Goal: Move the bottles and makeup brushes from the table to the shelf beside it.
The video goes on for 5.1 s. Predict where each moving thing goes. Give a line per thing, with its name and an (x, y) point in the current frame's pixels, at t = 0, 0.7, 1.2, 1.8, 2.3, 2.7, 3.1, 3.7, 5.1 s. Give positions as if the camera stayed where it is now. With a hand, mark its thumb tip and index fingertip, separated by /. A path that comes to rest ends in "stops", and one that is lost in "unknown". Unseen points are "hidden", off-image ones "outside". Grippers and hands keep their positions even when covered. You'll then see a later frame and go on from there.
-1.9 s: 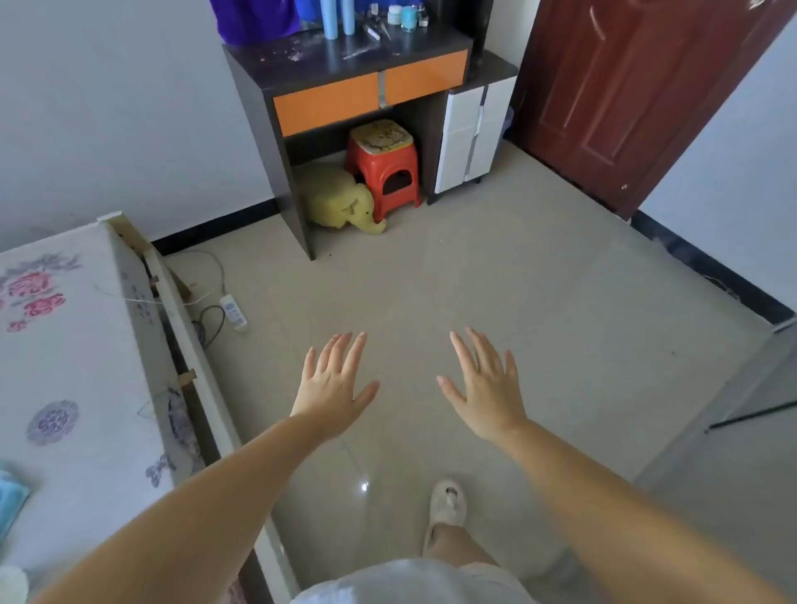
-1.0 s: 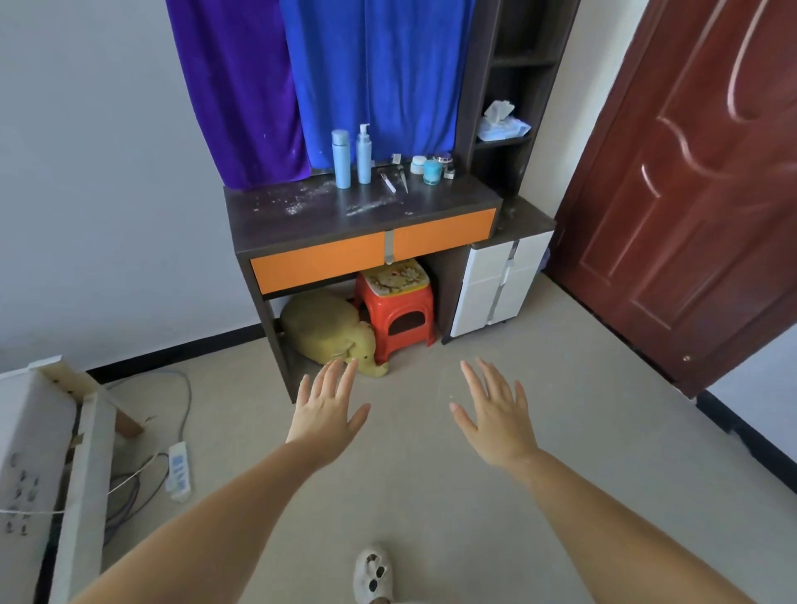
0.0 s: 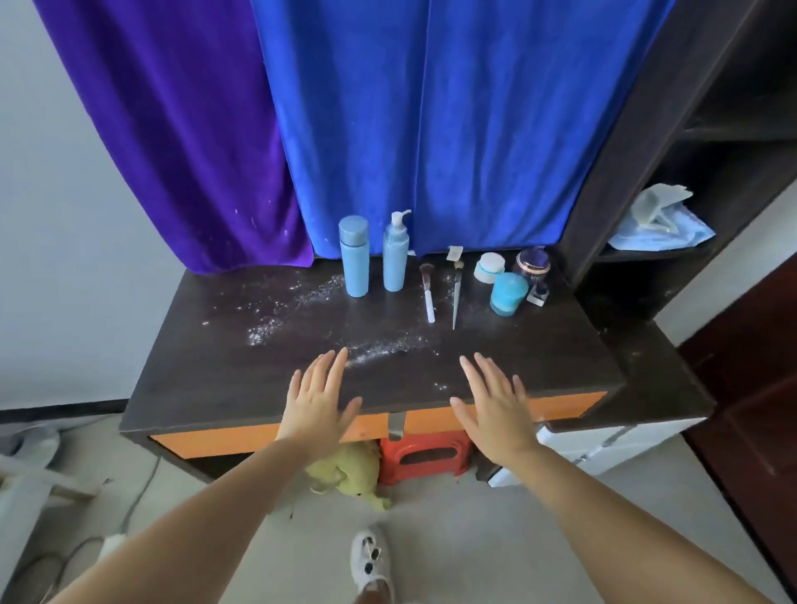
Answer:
light blue capped bottle: (355, 257) (355, 258) (394, 234) (744, 180) outside (766, 49) (758, 49) (752, 43) (751, 51)
light blue pump bottle: (396, 254) (397, 256) (441, 241) outside outside outside outside (786, 48) (781, 58)
teal jar: (508, 294) (508, 294) (508, 294) (508, 294) hidden hidden hidden hidden (523, 283)
small bottle with black cap: (538, 294) (538, 294) (538, 294) (538, 294) (538, 294) hidden hidden hidden (559, 279)
left hand: (358, 396)/(341, 350) (365, 277)/(348, 260) (405, 258)/(393, 240) (762, 220)/(753, 176) outside (794, 69)/(757, 44) (768, 74)/(748, 47) (766, 67)/(737, 44) (546, 286)/(521, 255)
right hand: (455, 396)/(463, 363) (383, 277)/(400, 260) (424, 258)/(437, 242) outside outside outside (786, 86)/outside (781, 79)/outside (555, 282)/(559, 272)

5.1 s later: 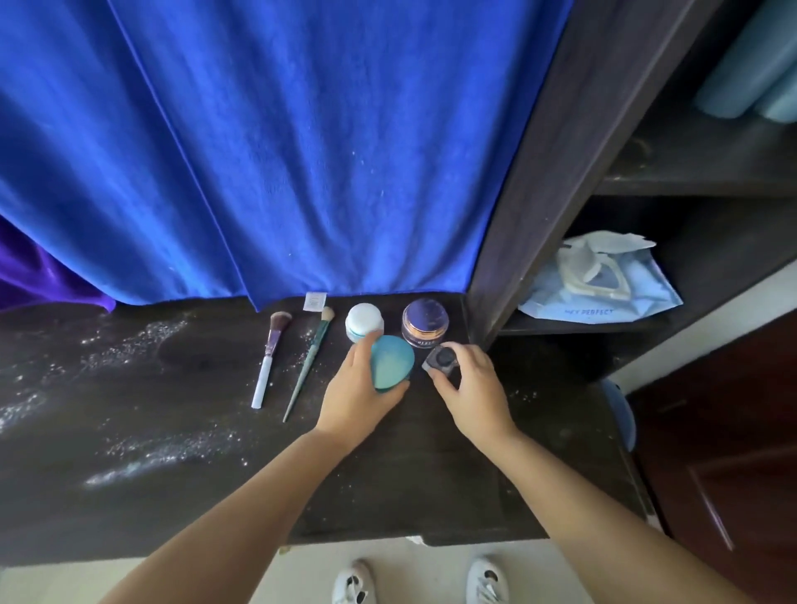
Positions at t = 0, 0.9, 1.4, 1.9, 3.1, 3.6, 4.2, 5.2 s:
teal jar: (390, 361) (682, 60) (716, 65) (703, 66) stops
small bottle with black cap: (440, 361) (778, 110) outside hidden (795, 103) stops
pink makeup brush with white handle: (268, 360) (268, 360) (268, 360) (269, 348) (741, 80) (616, 99) (645, 150) (645, 150)
green makeup brush: (309, 361) (309, 361) (309, 361) (309, 361) outside (659, 158) (690, 149) (690, 149)
white cream jar: (364, 321) (364, 321) (364, 321) (364, 321) (364, 321) (364, 321) (364, 321) (439, 250)
purple jar with rose-gold lid: (425, 323) (425, 323) (425, 323) (425, 323) (425, 323) (425, 323) (425, 323) (529, 276)
left hand: (409, 379)/(382, 327) (755, 72)/(692, 5) (789, 88)/outside (266, 324)/(266, 322) (743, 159)/(768, 119) (631, 152)/(620, 128) (386, 294)/(373, 292) (474, 275)/(435, 206)
right hand: (429, 368)/(442, 349) (766, 115)/(785, 104) outside (350, 348)/(356, 350) (753, 147)/(780, 177) (649, 117)/(661, 144) (557, 307)/(543, 326) (515, 311)/(567, 210)

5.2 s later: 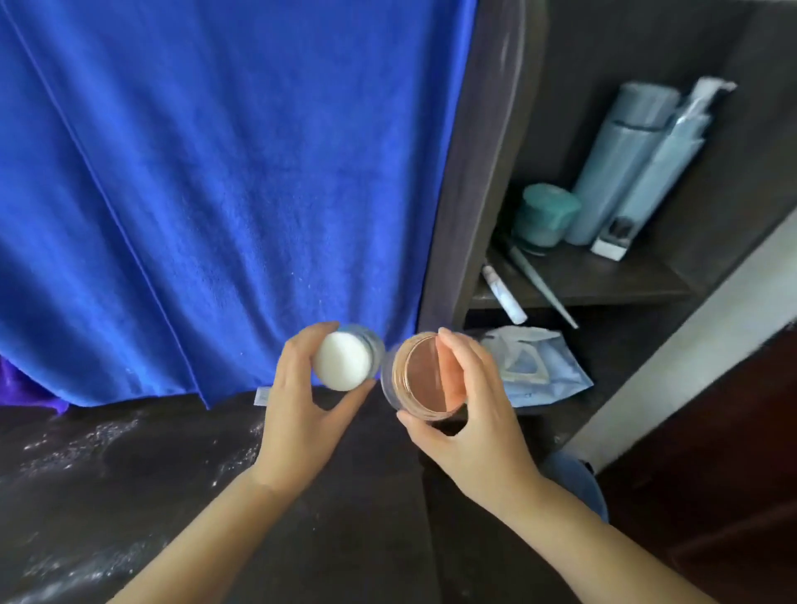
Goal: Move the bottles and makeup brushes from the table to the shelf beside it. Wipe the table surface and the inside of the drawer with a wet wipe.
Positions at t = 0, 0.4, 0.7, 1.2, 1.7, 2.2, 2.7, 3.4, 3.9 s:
white cream jar: (346, 359) (598, 228) (590, 253) (580, 257) (580, 257) (580, 257) (580, 257) (580, 257) hidden
purple jar with rose-gold lid: (423, 376) (673, 243) (622, 258) (653, 262) (644, 263) (644, 263) (644, 263) hidden hidden
white wet wipe: (507, 350) (507, 350) (507, 350) (506, 350) (504, 350) (506, 345) (570, 412) (352, 552) (262, 585)
left hand: (376, 378)/(339, 326) (631, 255)/(607, 195) (616, 265)/(574, 234) (678, 275)/(668, 254) (511, 349)/(482, 348) (483, 344)/(476, 352) (572, 377)/(577, 387) (235, 580)/(244, 549) (175, 574)/(174, 532)
right hand: (402, 410)/(437, 327) (665, 263)/(718, 199) (627, 275)/(663, 233) (703, 297)/(693, 261) (521, 357)/(501, 346) (534, 331)/(528, 334) (573, 338)/(570, 353) outside/(348, 555) outside/(239, 569)

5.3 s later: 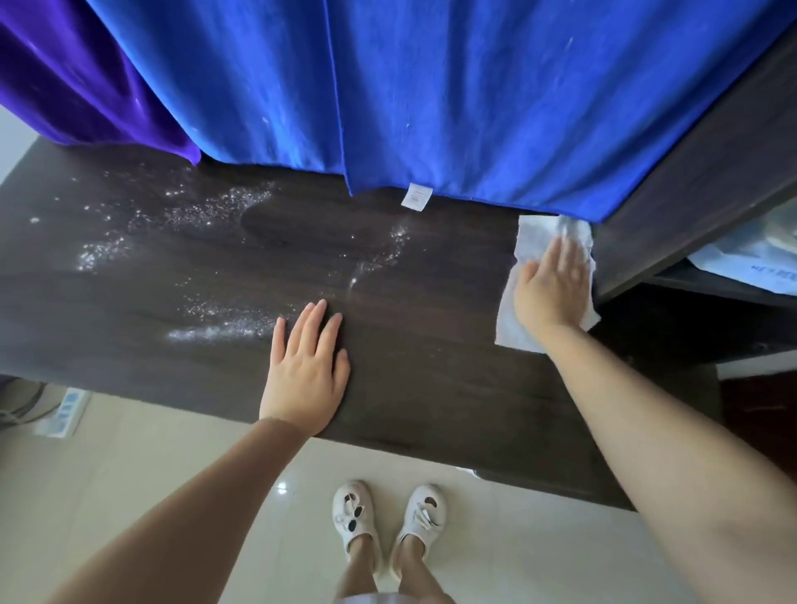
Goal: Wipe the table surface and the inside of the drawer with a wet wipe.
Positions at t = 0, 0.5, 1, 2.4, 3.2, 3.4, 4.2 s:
white wet wipe: (545, 283) (527, 283) (403, 288) (378, 375) (459, 283) (302, 237) (163, 232)
left hand: (341, 348)/(332, 319) (331, 343)/(315, 307) (303, 341)/(296, 300) (132, 323)/(142, 291) (143, 319)/(150, 295) (145, 319)/(149, 297) (75, 307)/(92, 278)
right hand: (538, 261)/(568, 238) (504, 271)/(509, 239) (384, 285)/(381, 248) (353, 369)/(376, 339) (443, 261)/(479, 249) (280, 223)/(311, 196) (135, 221)/(152, 184)

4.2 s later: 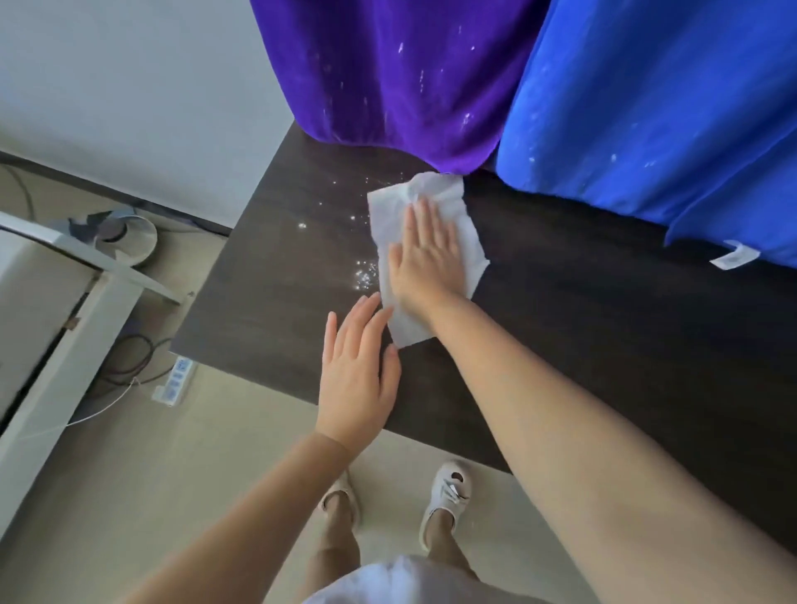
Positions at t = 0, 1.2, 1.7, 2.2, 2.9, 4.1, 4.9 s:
white wet wipe: (425, 253) (488, 240) (481, 238) (333, 213) (228, 327) outside outside
left hand: (388, 341)/(388, 306) (239, 260)/(223, 228) (238, 260)/(224, 226) (232, 255)/(215, 223) (155, 268)/(200, 280) (576, 426)/(558, 383) outside
right hand: (403, 239)/(420, 199) (474, 211)/(512, 200) (463, 214)/(487, 182) (297, 179)/(321, 179) (175, 339)/(185, 289) outside outside

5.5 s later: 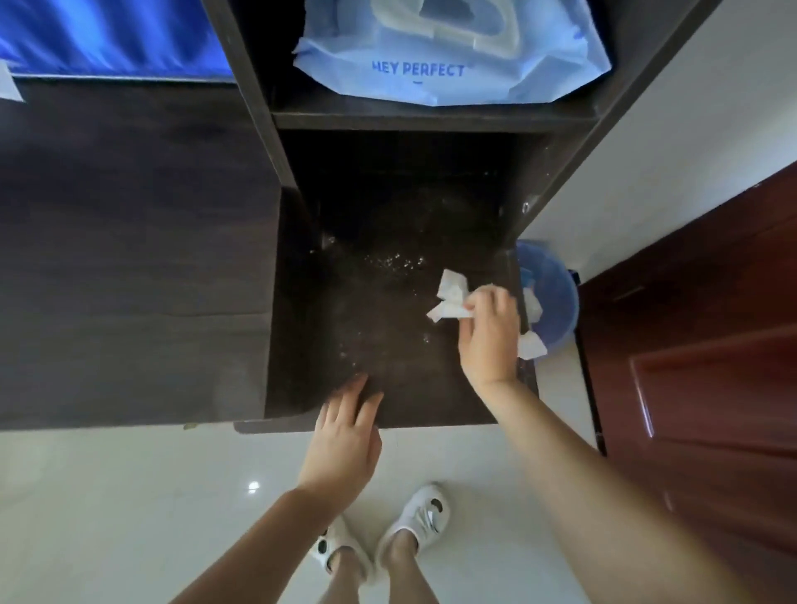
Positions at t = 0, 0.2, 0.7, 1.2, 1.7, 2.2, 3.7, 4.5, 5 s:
white wet wipe: (463, 305) (466, 333) (364, 368) (350, 368) (352, 372) hidden (448, 246) (410, 221) (349, 183)
left hand: (371, 425)/(375, 400) (371, 430)/(377, 396) (341, 444)/(338, 395) (332, 474)/(333, 424) (344, 460)/(345, 413) (351, 365)/(341, 331) (363, 360)/(354, 330) stops
right hand: (465, 316)/(470, 308) (426, 355)/(436, 333) (364, 420)/(352, 379) (348, 416)/(328, 375) (348, 423)/(327, 385) (325, 467)/(320, 423) (412, 264)/(433, 231) (399, 255)/(396, 218) (340, 200)/(335, 177)

